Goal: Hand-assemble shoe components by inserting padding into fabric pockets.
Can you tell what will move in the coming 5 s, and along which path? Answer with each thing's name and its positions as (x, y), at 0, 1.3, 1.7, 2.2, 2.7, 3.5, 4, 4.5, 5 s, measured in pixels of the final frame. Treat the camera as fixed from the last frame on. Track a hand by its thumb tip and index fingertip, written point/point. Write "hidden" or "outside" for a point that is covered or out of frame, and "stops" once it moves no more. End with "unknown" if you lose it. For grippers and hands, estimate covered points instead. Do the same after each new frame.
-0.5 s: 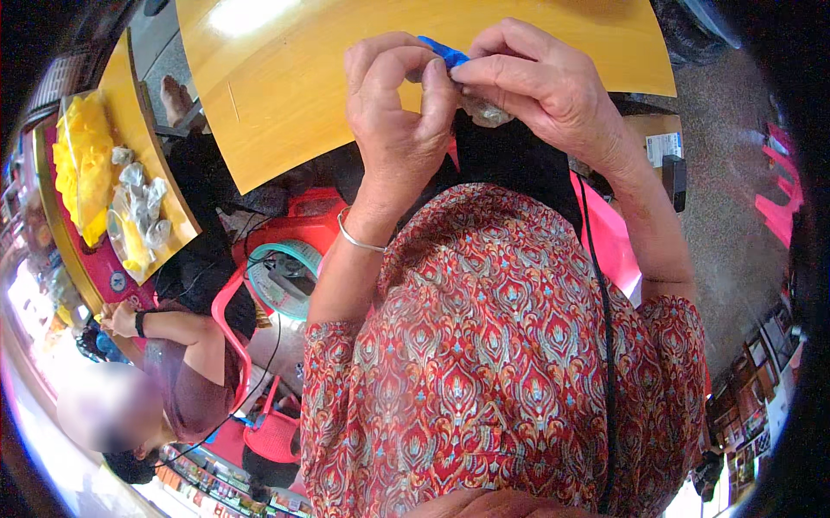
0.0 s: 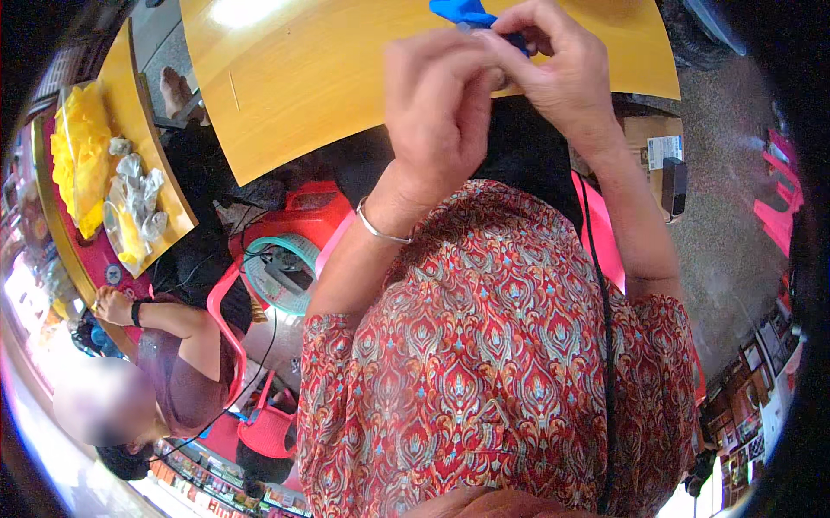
blue fabric pocket with grey padding: (477, 18) (459, 50) (468, 59) (430, 59) (420, 71) (432, 55) (422, 58) (439, 56) (455, 45)
left hand: (484, 62)/(483, 58) (445, 76)/(443, 68) (447, 71)/(429, 44) (399, 52)/(434, 38) (384, 65)/(428, 52) (391, 62)/(373, 60) (411, 67)/(399, 64) (425, 76)/(421, 71) (433, 69)/(424, 60)
right hand: (491, 46)/(507, 29) (478, 68)/(478, 47) (483, 67)/(459, 20) (447, 68)/(447, 40) (453, 101)/(436, 74) (442, 55)/(430, 46) (435, 59)/(419, 55) (440, 63)/(439, 38) (449, 37)/(448, 35)

